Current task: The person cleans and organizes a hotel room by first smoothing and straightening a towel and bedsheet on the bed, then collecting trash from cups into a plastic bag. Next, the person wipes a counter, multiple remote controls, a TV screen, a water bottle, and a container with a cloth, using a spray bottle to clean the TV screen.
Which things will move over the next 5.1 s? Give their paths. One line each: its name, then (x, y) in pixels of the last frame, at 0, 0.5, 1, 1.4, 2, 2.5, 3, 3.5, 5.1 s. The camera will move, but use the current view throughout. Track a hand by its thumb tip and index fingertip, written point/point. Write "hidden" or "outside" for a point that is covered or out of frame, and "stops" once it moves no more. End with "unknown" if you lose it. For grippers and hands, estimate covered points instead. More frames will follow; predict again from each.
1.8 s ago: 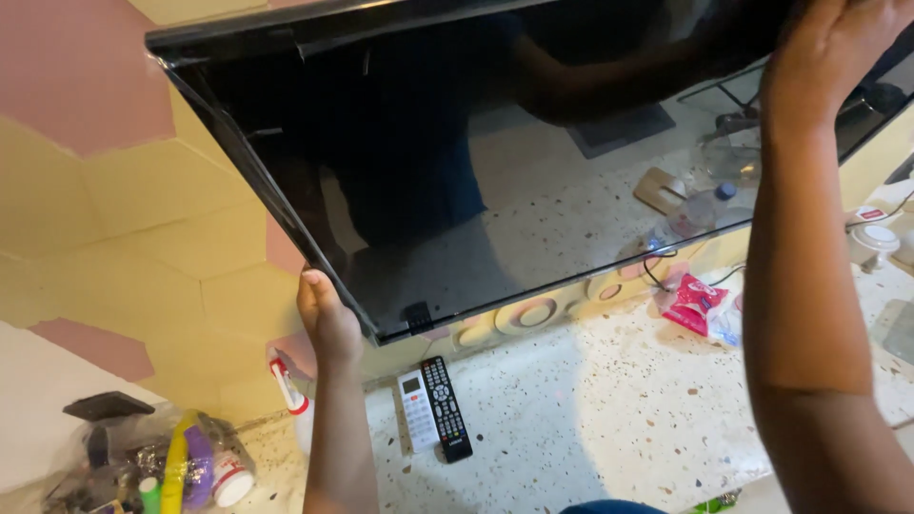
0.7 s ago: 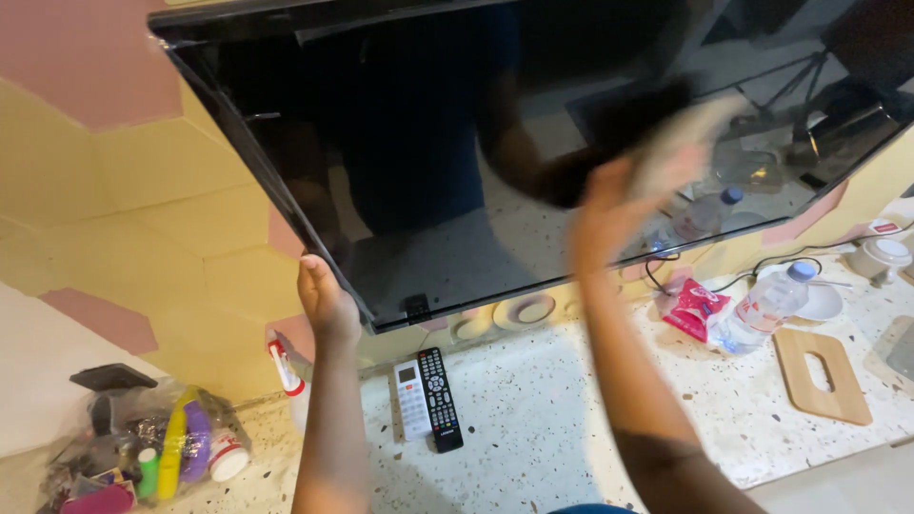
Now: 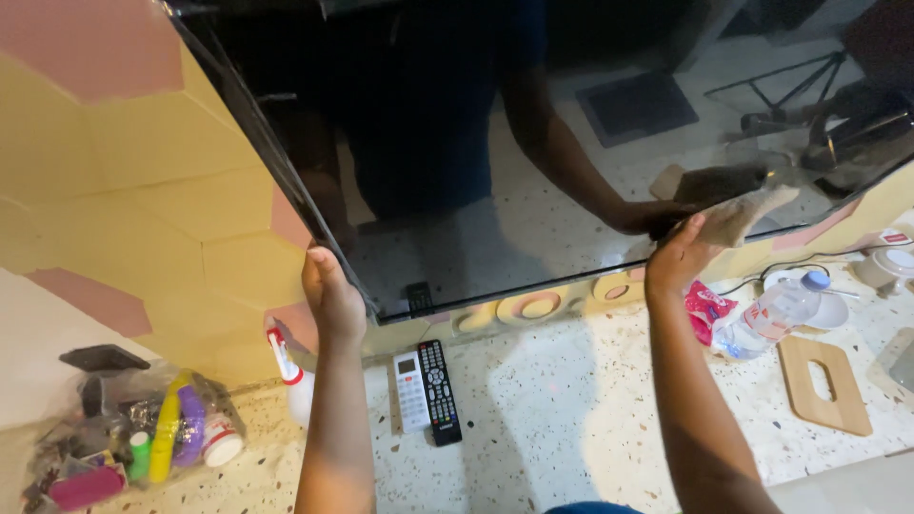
grey-beige cleaning cloth: (743, 216) (469, 301) (659, 245) (415, 318) (527, 157) (391, 178) (418, 302) (337, 139) (624, 214)
left hand: (311, 255)/(341, 261) (307, 254)/(334, 266) (311, 252)/(336, 257) (318, 243)/(351, 244) (313, 245)/(349, 244) (307, 243)/(336, 212) (310, 243)/(339, 220) (312, 248)/(326, 229) (633, 228)/(607, 186)
right hand: (688, 211)/(735, 199) (482, 319)/(464, 295) (607, 249)/(648, 241) (446, 328)/(416, 315) (504, 198)/(529, 147) (432, 214)/(370, 196) (447, 309)/(408, 302) (393, 183)/(325, 154) (647, 230)/(618, 218)

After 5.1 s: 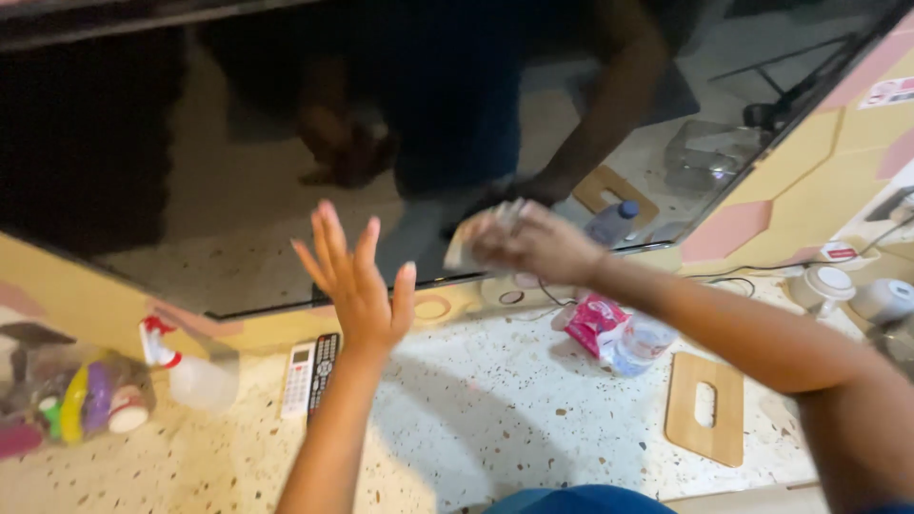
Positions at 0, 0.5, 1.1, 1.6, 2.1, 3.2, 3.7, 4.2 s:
grey-beige cleaning cloth: (483, 236) (443, 265) (400, 217) (548, 157) (560, 278) (690, 209) (872, 109) (687, 268)
right hand: (509, 255)/(473, 240) (474, 278)/(443, 262) (405, 253)/(374, 233) (576, 191)/(543, 176) (588, 290)/(556, 277) (684, 243)/(667, 217) (799, 134)/(817, 109) (680, 269)/(681, 249)

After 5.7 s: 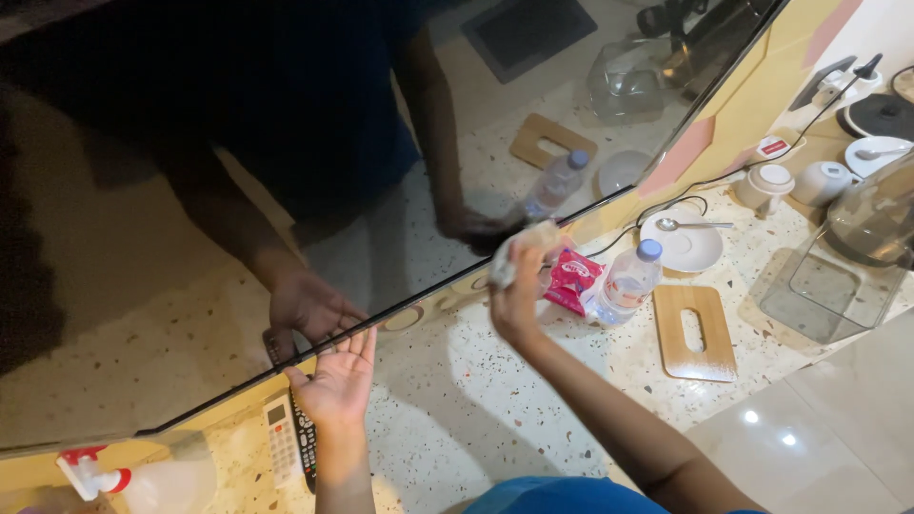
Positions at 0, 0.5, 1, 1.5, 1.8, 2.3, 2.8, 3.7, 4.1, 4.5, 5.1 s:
grey-beige cleaning cloth: (524, 251) (506, 233) (660, 141) (514, 187) outside (438, 254) (434, 40) outside outside (5, 332) (193, 257)
left hand: (278, 359)/(331, 309) (288, 366)/(344, 316) (280, 372)/(339, 320) (259, 396)/(300, 337) (241, 408)/(283, 350) (243, 399)/(286, 348) (252, 395)/(293, 345) (214, 400)/(258, 345) (213, 392)/(255, 334) (215, 390)/(263, 326) (197, 422)/(246, 353)
right hand: (496, 273)/(521, 238) (469, 268)/(474, 239) (609, 153)/(669, 125) (504, 206)/(513, 164) outside (472, 273)/(440, 282) (405, 99)/(409, 46) (262, 27)/outside outside (77, 376)/outside (263, 299)/(190, 316)

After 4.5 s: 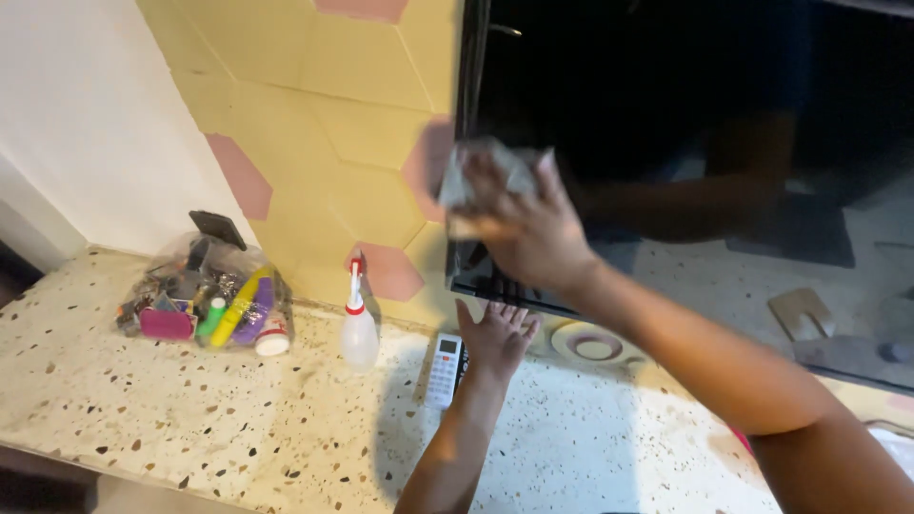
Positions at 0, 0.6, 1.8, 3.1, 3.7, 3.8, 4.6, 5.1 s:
grey-beige cleaning cloth: (486, 178) (610, 208) (683, 299) outside (821, 361) outside (894, 384) (823, 349)
left hand: (455, 299)/(507, 280) (443, 311)/(495, 290) (554, 340)/(606, 329) (612, 354)/(667, 352) (603, 350)/(659, 361) (602, 349)/(659, 359) (621, 347)/(672, 351) (512, 345)/(561, 321)
right hand: (485, 229)/(454, 198) (616, 264)/(583, 242) (678, 339)/(659, 319) outside (872, 396)/(827, 388) outside (844, 390)/outside (765, 350)/(825, 334)

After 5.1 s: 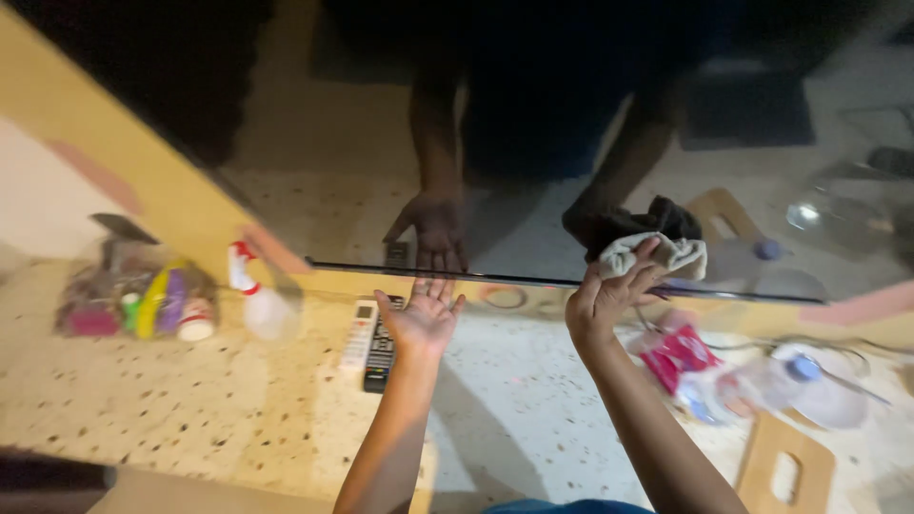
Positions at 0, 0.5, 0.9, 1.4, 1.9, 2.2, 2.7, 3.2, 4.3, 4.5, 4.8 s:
grey-beige cleaning cloth: (653, 257) (427, 236) (276, 200) (186, 142) (280, 236) (249, 148) (442, 279) (627, 296) (505, 284) (491, 331) (498, 364)
left hand: (374, 292)/(431, 261) (341, 285)/(391, 259) (328, 284)/(385, 255) (321, 280)/(382, 253) (307, 287)/(334, 272) (329, 290)/(386, 258) (320, 299)/(374, 265) (318, 290)/(375, 258) (329, 280)/(382, 259) (380, 294)/(420, 294) (476, 351)/(488, 341)
right hand: (600, 265)/(655, 241) (411, 262)/(412, 243) (306, 236)/(263, 214) (191, 194)/(151, 160) (323, 270)/(287, 251) (263, 188)/(230, 173) (444, 312)/(433, 294) (610, 325)/(615, 309) (491, 299)/(510, 272) (515, 319)/(505, 305) (521, 355)/(512, 341)

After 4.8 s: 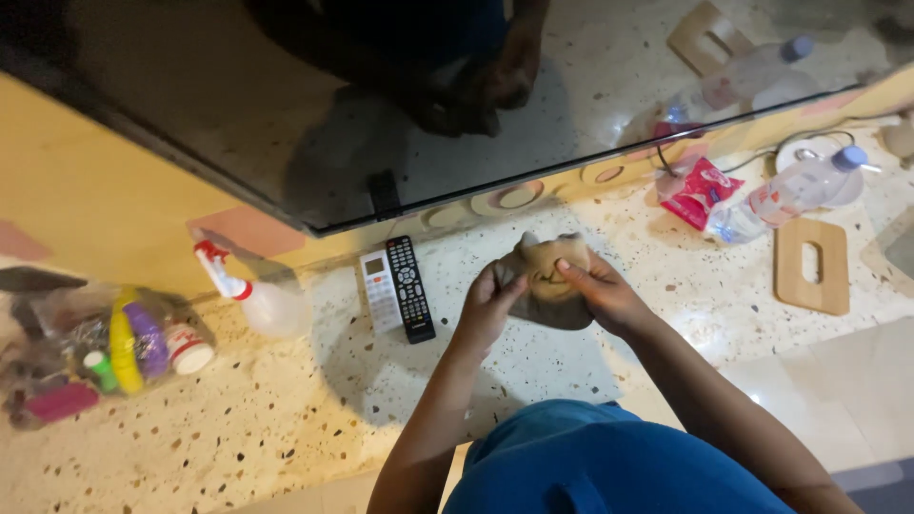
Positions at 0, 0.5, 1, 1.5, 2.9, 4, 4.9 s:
grey-beige cleaning cloth: (547, 281) (599, 281) (549, 305) (536, 300) (587, 299) (824, 293) (892, 179)
white spray bottle with red trigger: (263, 300) (263, 300) (251, 314) (337, 373) (344, 379) (422, 405) (422, 405)
left hand: (523, 278)/(526, 262) (443, 301)/(441, 296) (252, 282)/(200, 282) (378, 336)/(366, 309) (352, 359)/(299, 342) (657, 345)/(640, 325) (881, 160)/(848, 163)
right hand: (567, 263)/(547, 253) (631, 258)/(591, 260) (566, 277)/(539, 287) (550, 274)/(523, 280) (593, 309)/(582, 307) (856, 281)/(815, 283) (911, 182)/(871, 189)

